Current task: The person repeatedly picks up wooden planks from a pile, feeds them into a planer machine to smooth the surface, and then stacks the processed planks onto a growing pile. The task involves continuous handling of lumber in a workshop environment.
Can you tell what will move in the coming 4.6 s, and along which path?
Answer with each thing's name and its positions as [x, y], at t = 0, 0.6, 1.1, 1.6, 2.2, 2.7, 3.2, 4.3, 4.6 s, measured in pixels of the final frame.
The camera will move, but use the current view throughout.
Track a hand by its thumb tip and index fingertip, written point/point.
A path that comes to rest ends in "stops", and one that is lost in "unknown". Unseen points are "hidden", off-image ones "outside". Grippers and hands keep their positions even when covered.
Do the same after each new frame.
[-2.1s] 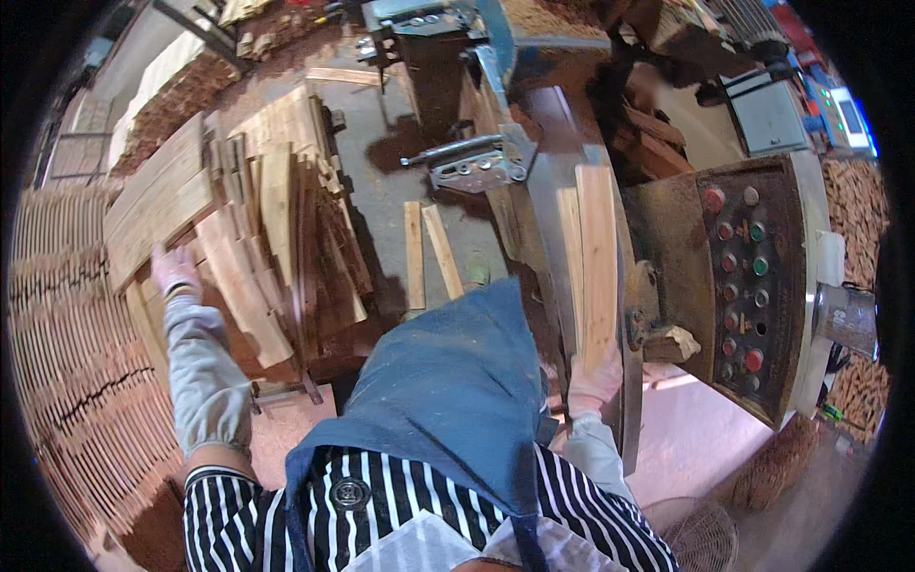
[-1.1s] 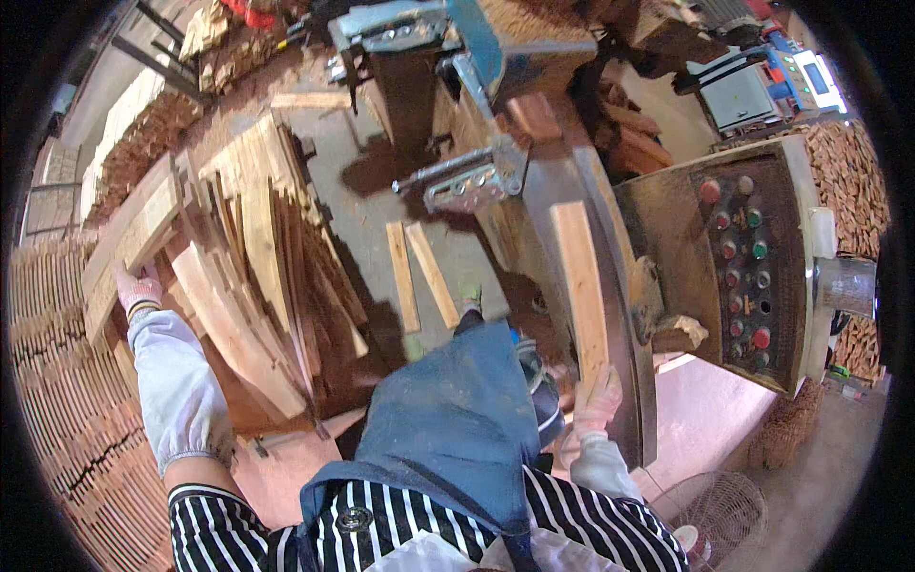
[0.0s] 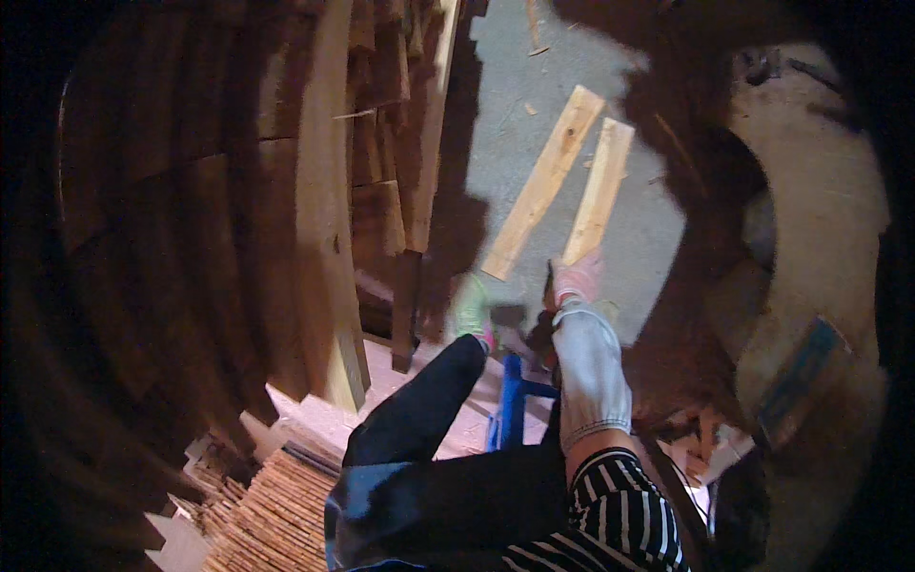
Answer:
narrow knotty wooden plank: [543, 182] [561, 154] [680, 484] hidden hidden hidden hidden hidden hidden
narrow pale wooden plank: [598, 193] [519, 157] outside hidden hidden hidden hidden hidden hidden
left hand: [394, 291]/[405, 270] [436, 272]/[441, 255] unknown
right hand: [562, 262]/[598, 251] [505, 237]/[551, 225] [531, 509]/[605, 433] outside unknown

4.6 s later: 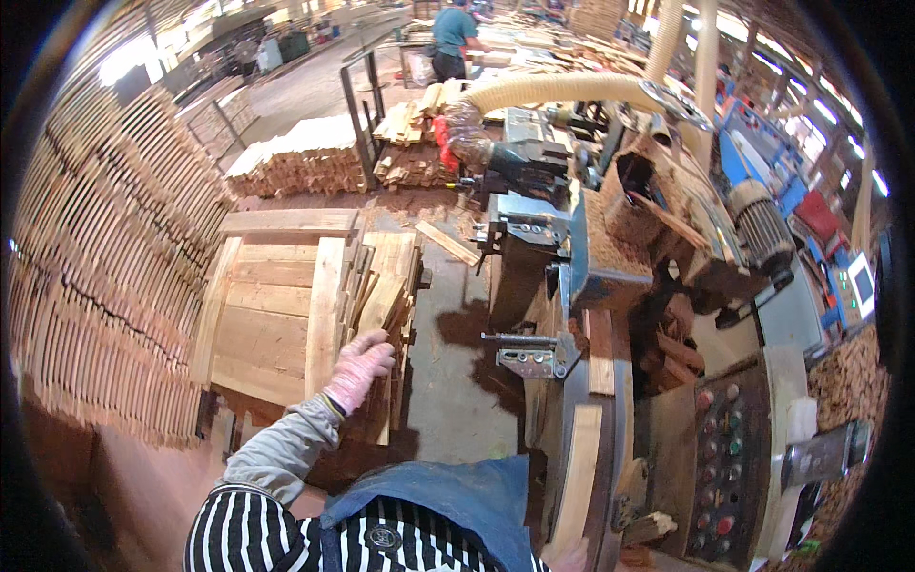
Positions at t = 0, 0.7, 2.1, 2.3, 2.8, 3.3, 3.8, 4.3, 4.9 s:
pair of wide rough planks: [578, 475] [606, 377] hidden hidden hidden hidden hidden hidden hidden
pale wooden plank: [214, 307] [215, 294] [582, 492] [595, 474] [606, 376] hidden hidden hidden hidden
pair of pale wooden planks: [325, 315] [325, 315] hidden hidden [410, 298] [587, 487] [637, 348] [580, 445] [612, 370]
pair of yellowish wooden planks: hidden hidden hidden hidden hidden [260, 382] [265, 375] [269, 358] [326, 339]
left hand: [387, 348]/[385, 337] [220, 348]/[195, 342] [374, 319]/[354, 303] [382, 316]/[370, 301] [383, 302]/[388, 291] [342, 352]/[312, 340] [261, 385]/[246, 378] [254, 346]/[262, 360] [319, 335]/[317, 342]
right hand: [567, 536]/[580, 534] [592, 430]/[609, 413] [540, 544]/[568, 532] [556, 528]/[580, 517] [531, 367]/[547, 350] [556, 552]/[582, 538] [600, 424]/[632, 410] [567, 513]/[596, 498] [585, 393]/[600, 386]

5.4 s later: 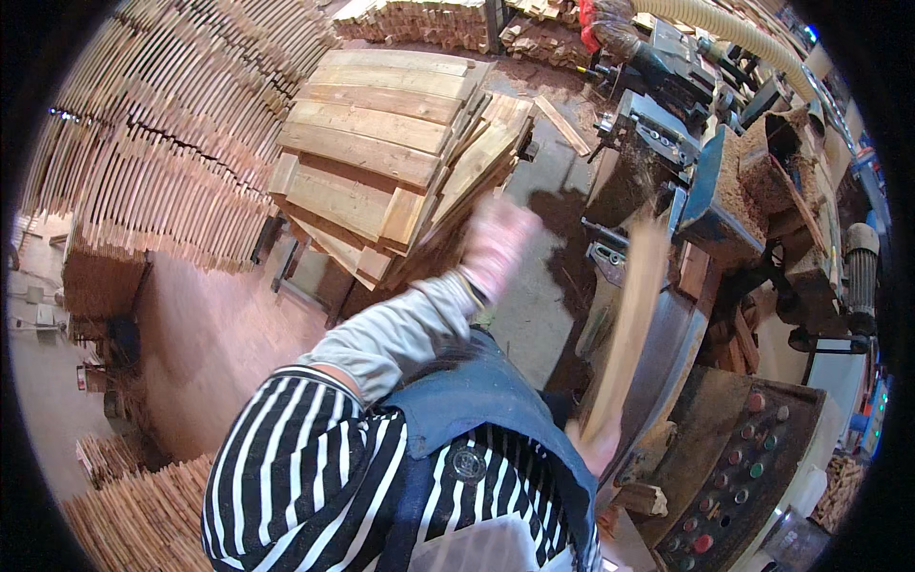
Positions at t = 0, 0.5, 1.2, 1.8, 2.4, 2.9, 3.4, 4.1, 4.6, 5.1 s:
pair of yellowish wooden planks: [629, 329] [706, 352] [626, 401] [685, 299] hidden hidden hidden hidden hidden hidden
pair of reddish wooden planks: [357, 153] [369, 132] [370, 132] [515, 153] [634, 416] [709, 287] [631, 399] [684, 273] hidden hidden
pair of tan wooden planks: [367, 123] [367, 123] [367, 123] [367, 123] [379, 101] [376, 93] [402, 80] [557, 108] [634, 400] [727, 265]
grayish wooden plank: hidden hidden hidden hidden hidden hidden [400, 59] [400, 59] [405, 60] [347, 71]
left hand: [519, 213]/[508, 203] [362, 123]/[352, 127] [361, 124]/[364, 132] [522, 199]/[520, 201] [391, 122]/[380, 112] [366, 86]/[379, 89] [402, 72]/[399, 76] [598, 263]/[591, 239] [401, 71]/[409, 50] [337, 104]/[321, 82]
right hand: [580, 416]/[618, 396] [646, 403]/[667, 412] [577, 456]/[607, 456] [583, 296]/[622, 258] [569, 469]/[605, 481] [643, 357]/[682, 369] [576, 455]/[605, 459] [570, 288]/[615, 251] [577, 470]/[589, 478] [671, 366]/[705, 374]

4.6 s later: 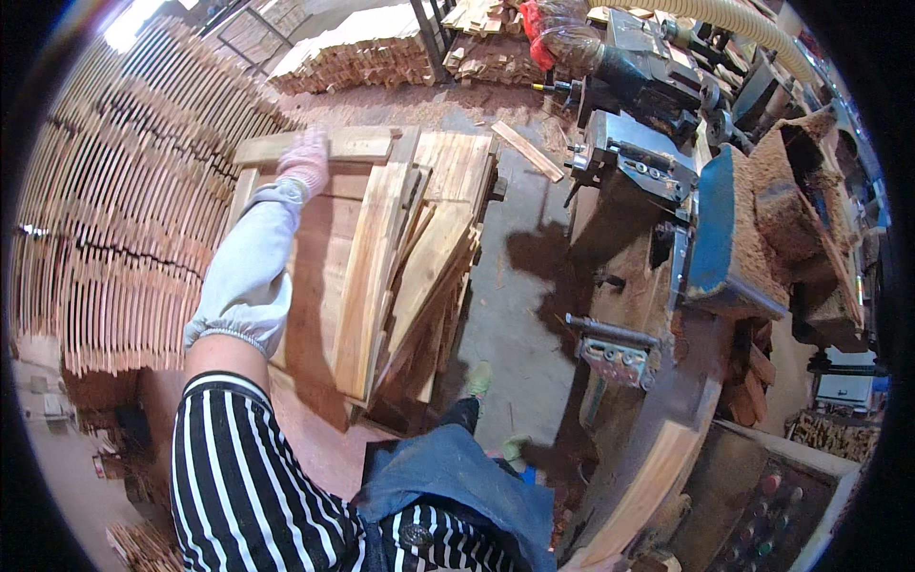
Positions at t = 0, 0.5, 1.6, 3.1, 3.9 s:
pair of tan wooden planks: [642, 489] [746, 346] [697, 403] hidden hidden
grayish wooden plank: [315, 146] [260, 171] [354, 100] [695, 368] hidden
streaked wooden plank: [370, 279] [370, 279] [370, 279] [376, 216] [640, 479]
pale wooden plank: [243, 197] hidden hidden hidden [253, 233]
left hand: [315, 160]/[319, 129] [259, 214]/[240, 188] [352, 106]/[350, 95] [362, 280]/[330, 243] [266, 262]/[250, 265]
right hand: [593, 549]/[607, 552] [683, 432]/[720, 436] [673, 429]/[696, 425] [665, 405]/[694, 393] [587, 544]/[616, 538]

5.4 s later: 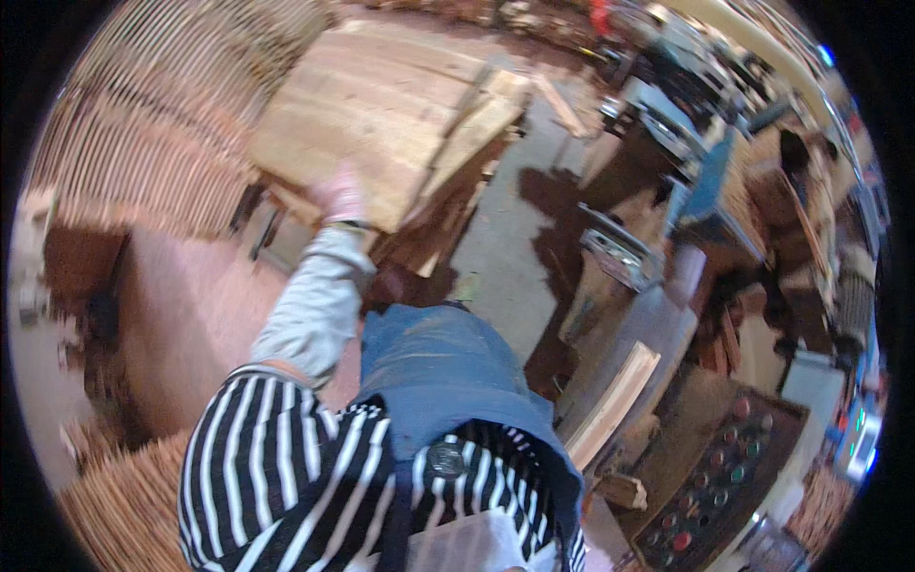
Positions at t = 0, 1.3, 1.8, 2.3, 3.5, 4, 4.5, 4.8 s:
pale wooden plank: [612, 406] [655, 334] [684, 309] hidden hidden hidden hidden hidden
pair of yellowish wooden planks: [322, 183] [321, 127] [585, 175] [613, 435] [714, 425] [710, 313] [651, 347] [675, 305]
left hand: [346, 168]/[347, 179] [312, 115]/[316, 111] [607, 209]/[602, 221] [479, 368]/[474, 370] [512, 316]/[508, 314] [468, 162]/[498, 149] [346, 105]/[363, 76] [369, 101]/[387, 78]
right hand: [565, 464]/[601, 460] [617, 372]/[643, 369] [581, 304]/[631, 277] [535, 469]/[540, 463] [610, 434]/[640, 449] [632, 368]/[666, 370] [598, 408]/[619, 405] [650, 324]/[668, 318]

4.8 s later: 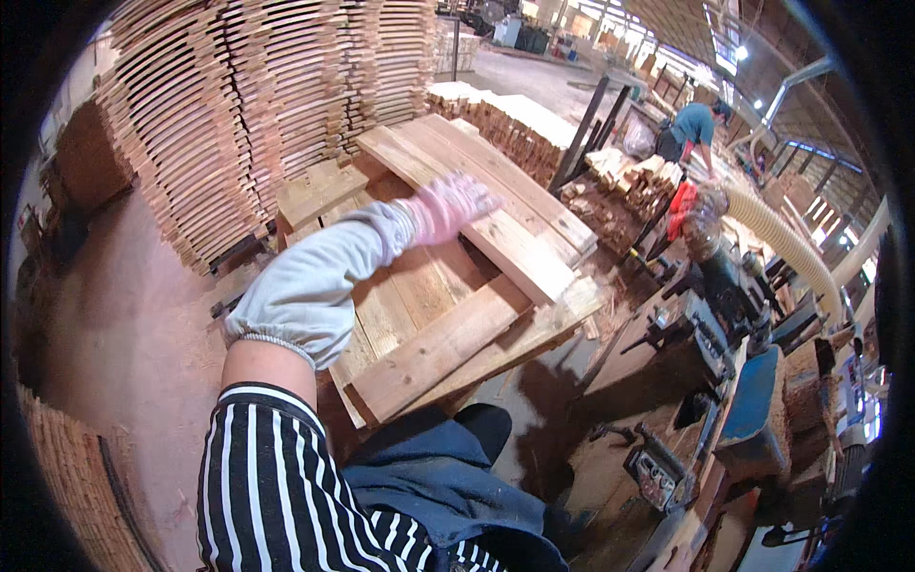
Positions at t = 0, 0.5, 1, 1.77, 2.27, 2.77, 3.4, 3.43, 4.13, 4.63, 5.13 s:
pair of light wooden planks: [465, 214] [701, 463] outside outside [703, 512] hidden hidden hidden hidden hidden hidden
pair of pinkish wooden planks: [500, 189] [500, 189] [499, 200] [525, 246] [609, 361] [668, 552] [761, 534] [767, 526] outside [699, 532] [722, 518]
yellowish wooden plank: [326, 189] [326, 189] [326, 189] [326, 189] [326, 189] [326, 189] [413, 158] [416, 159] [589, 320] [646, 470] outside
knotty wooden plank: [440, 347] [440, 347] [440, 347] [440, 347] [440, 347] [440, 347] [440, 347] [440, 347] [440, 347] [584, 467] outside
left hand: [472, 218]/[505, 203] [710, 397]/[728, 390] [544, 214]/[534, 189] [450, 243]/[491, 194] [552, 328]/[621, 310] [656, 567]/outside [368, 183]/[347, 154] [372, 185]/[352, 157] [497, 311]/[505, 244] [643, 392]/[646, 368] [644, 424]/[666, 358]
right hand: [666, 547]/[683, 540] [612, 571]/[669, 556] outside outside [662, 551]/[671, 546] outside outside outside outside [661, 536]/[682, 521] outside

